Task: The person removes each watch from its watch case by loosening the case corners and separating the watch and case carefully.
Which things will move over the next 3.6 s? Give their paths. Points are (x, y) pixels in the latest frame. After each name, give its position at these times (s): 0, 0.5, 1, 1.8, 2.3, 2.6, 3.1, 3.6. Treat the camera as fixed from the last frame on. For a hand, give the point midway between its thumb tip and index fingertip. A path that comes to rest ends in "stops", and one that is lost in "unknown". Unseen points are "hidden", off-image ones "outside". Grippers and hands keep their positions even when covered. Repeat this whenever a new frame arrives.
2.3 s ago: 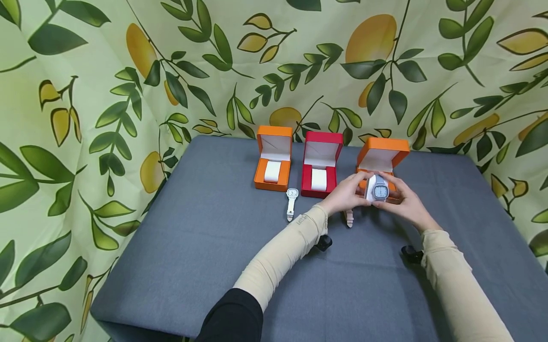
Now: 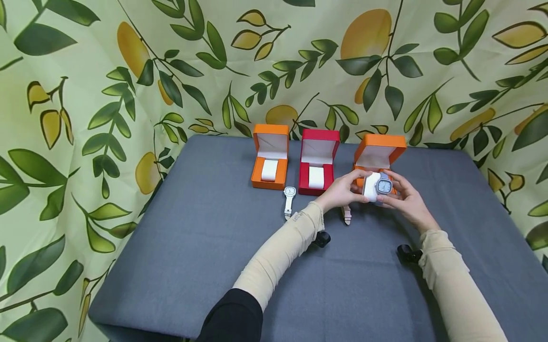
blue-gray wristwatch: (384, 186) (393, 184) (393, 185) (403, 183) (410, 189) (405, 191) stops
white watch cushion: (372, 186) (374, 184) (378, 188) (377, 182) (379, 177) (380, 178) (380, 178) (378, 182)
left hand: (376, 188) (376, 184) (379, 189) (379, 183) (381, 179) (382, 179) (383, 180) (379, 185)
right hand: (386, 184) (395, 183) (397, 184) (410, 180) (417, 185) (412, 188) stops

